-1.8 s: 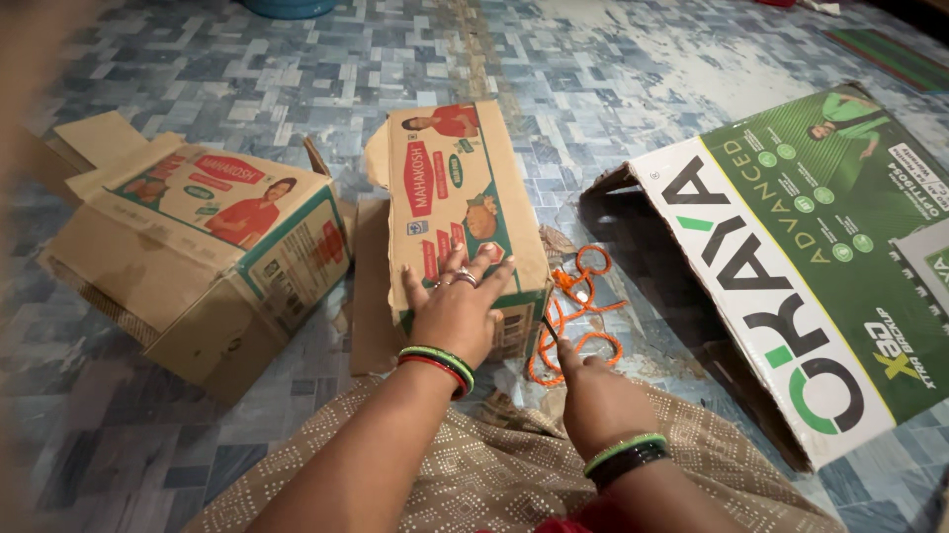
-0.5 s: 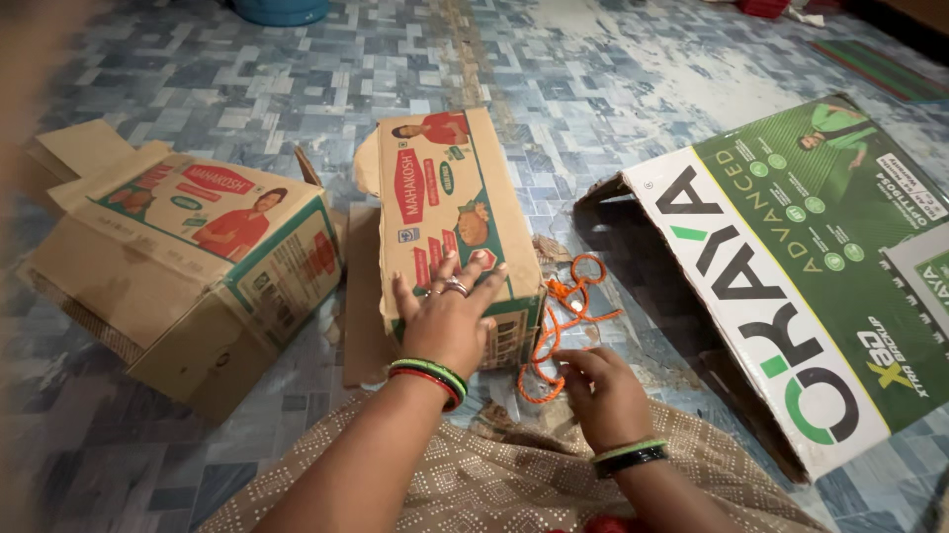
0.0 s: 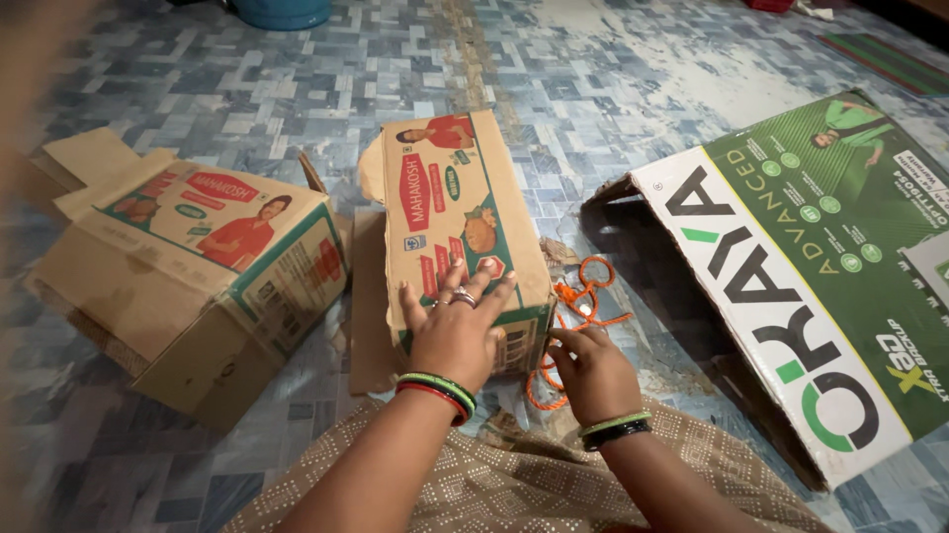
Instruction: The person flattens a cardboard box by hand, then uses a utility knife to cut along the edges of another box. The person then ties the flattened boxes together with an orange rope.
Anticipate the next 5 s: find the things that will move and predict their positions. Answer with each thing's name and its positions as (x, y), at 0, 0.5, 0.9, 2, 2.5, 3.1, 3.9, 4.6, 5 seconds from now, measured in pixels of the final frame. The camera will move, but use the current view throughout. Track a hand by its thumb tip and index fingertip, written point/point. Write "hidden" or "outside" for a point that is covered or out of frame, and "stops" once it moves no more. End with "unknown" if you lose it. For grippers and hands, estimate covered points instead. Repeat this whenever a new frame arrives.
right hand: (553, 350)/(552, 333) (543, 346)/(552, 343) (540, 350)/(548, 346) (540, 354)/(544, 347) (536, 362)/(544, 360) (539, 371)/(540, 365) (531, 383)/(532, 368) (529, 384)/(530, 372) (528, 385)/(530, 378)

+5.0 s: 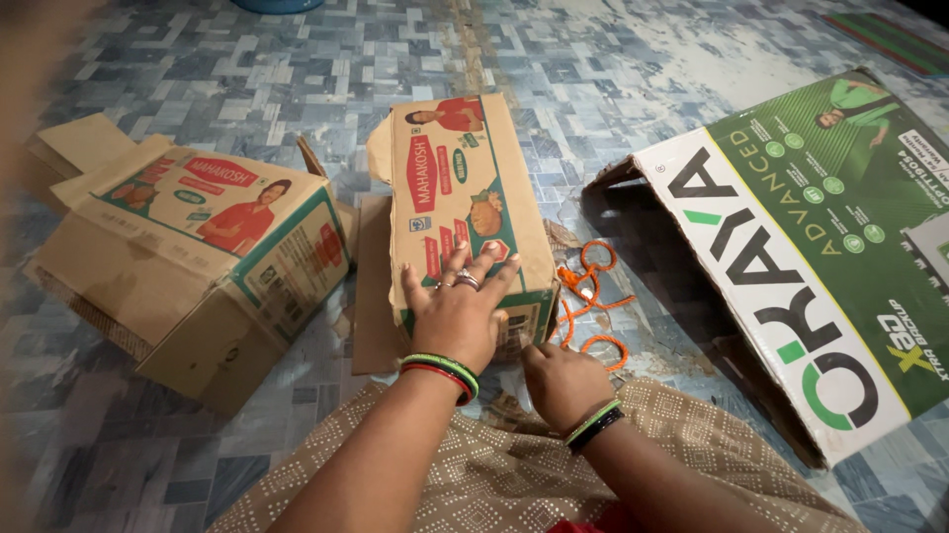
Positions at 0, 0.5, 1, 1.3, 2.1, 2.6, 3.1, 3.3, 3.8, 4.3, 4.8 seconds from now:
strip of clear packing tape: hidden hidden hidden hidden hidden hidden hidden hidden (492, 405) (556, 353) (572, 349)
right hand: (530, 366)/(532, 359) (530, 371)/(531, 363) (531, 373)/(534, 366) (534, 378)/(533, 370) (533, 383)/(533, 374) (532, 388)/(533, 375) (521, 411)/(529, 375) (519, 412)/(531, 377) (507, 452)/(497, 431) (570, 370)/(567, 365) (579, 363)/(585, 365)

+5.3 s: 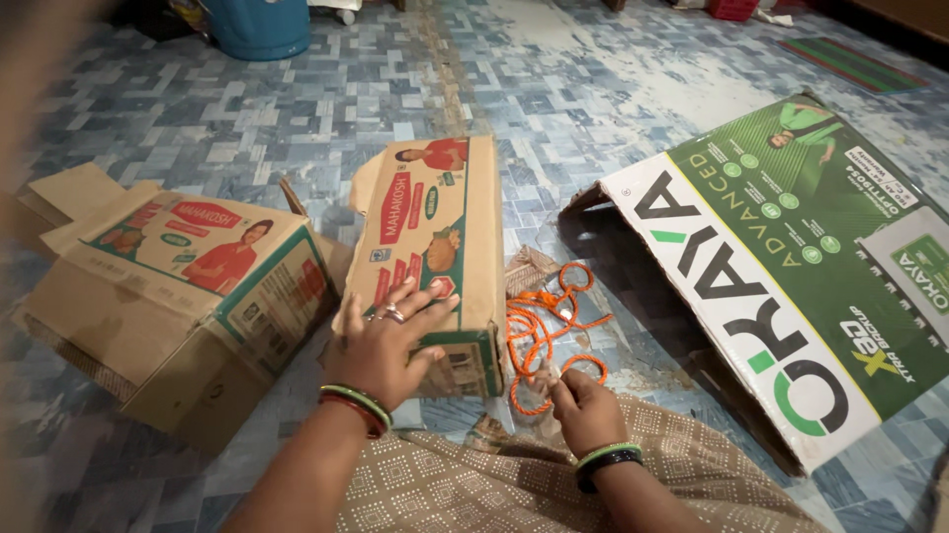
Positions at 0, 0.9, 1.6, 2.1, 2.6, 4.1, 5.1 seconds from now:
strip of clear packing tape: (543, 382) (596, 364) (614, 361) (610, 368) (614, 366) (619, 355) (619, 355)
left hand: (438, 356)/(452, 302) (423, 351)/(430, 310) (423, 342)/(431, 304) (423, 342)/(429, 304) (425, 346)/(427, 307) (470, 355)/(428, 292) (482, 348)/(458, 277)
right hand: (552, 381)/(560, 401) (599, 360)/(605, 375) (620, 356)/(630, 370) (613, 363)/(628, 371) (629, 353)/(640, 355) (487, 385)/(500, 369) (486, 378)/(494, 363)

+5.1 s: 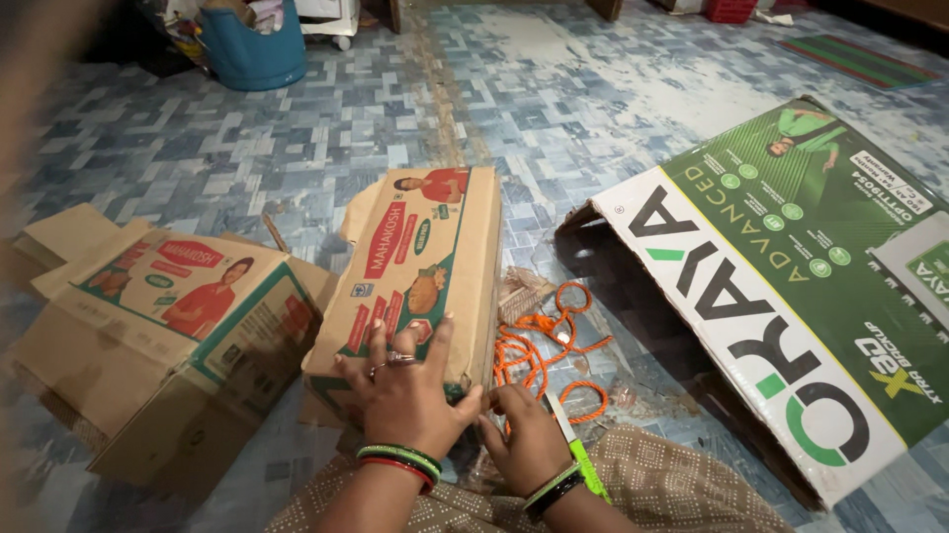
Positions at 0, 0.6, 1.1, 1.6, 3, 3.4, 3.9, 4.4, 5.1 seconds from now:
long brown Mahakosh cardboard box: (412, 293) (411, 295) (413, 295) (414, 295) (428, 292) (451, 303) (447, 306) stops
left hand: (476, 392)/(448, 316) (474, 392)/(449, 319) (476, 394)/(451, 319) (474, 394)/(451, 323) (471, 411)/(452, 331) (445, 427)/(445, 336) (452, 434)/(444, 341) stops
right hand: (483, 421)/(491, 405) (483, 415)/(489, 413) (488, 410)/(489, 408) (490, 407)/(491, 407) (483, 428)/(485, 429) (469, 453)/(459, 448) (464, 452)/(463, 450) (469, 449)/(466, 448) (477, 448)/(488, 456)

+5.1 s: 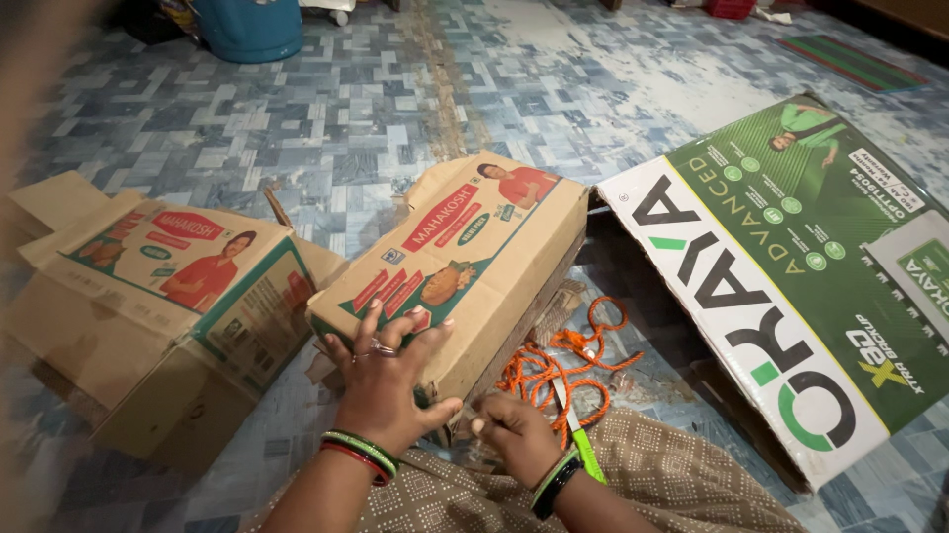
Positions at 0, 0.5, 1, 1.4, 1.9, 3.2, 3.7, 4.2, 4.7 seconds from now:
long brown Mahakosh cardboard box: (449, 277) (453, 274) (456, 270) (456, 269) (466, 266) (432, 258) (423, 266) (425, 275) (423, 279)
left hand: (457, 411)/(450, 323) (455, 405)/(452, 322) (456, 402)/(452, 323) (462, 401)/(454, 320) (464, 409)/(437, 320) (407, 340)/(390, 339) (401, 337)/(402, 337) (387, 341)/(389, 348) (380, 341)/(378, 345)
right hand: (475, 424)/(486, 432) (475, 421)/(491, 427) (448, 436)/(465, 421) (458, 427)/(465, 418) (462, 419)/(463, 413) (443, 339)/(435, 334) (435, 338)/(426, 331) (431, 348)/(418, 346) (433, 346)/(425, 354)

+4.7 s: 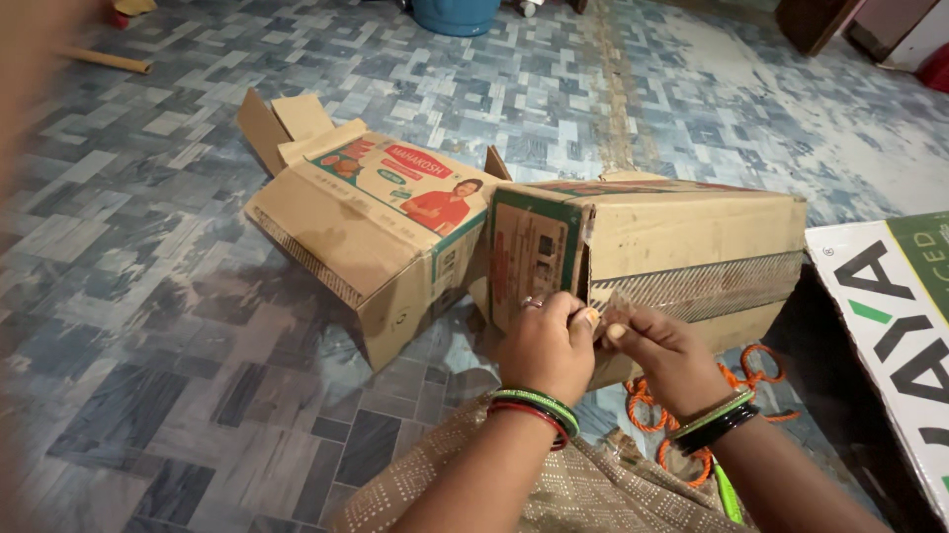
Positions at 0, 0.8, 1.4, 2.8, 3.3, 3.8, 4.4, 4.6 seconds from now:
long brown Mahakosh cardboard box: (635, 268) (638, 271) (647, 272) (660, 277) (665, 278) (664, 278) (670, 284) (677, 286)
left hand: (589, 311)/(579, 314) (592, 313)/(583, 317) (607, 321)/(592, 323) (618, 339)/(606, 343) (616, 339)/(605, 342) (607, 336)/(596, 339) (595, 330)/(584, 334) (590, 328)/(580, 332)
right hand: (616, 332)/(604, 337) (632, 336)/(620, 346) (625, 341)/(612, 342) (636, 350)/(624, 351) (643, 352)/(628, 345) (644, 352)/(629, 349) (641, 352)/(630, 364) (644, 352)/(629, 372)

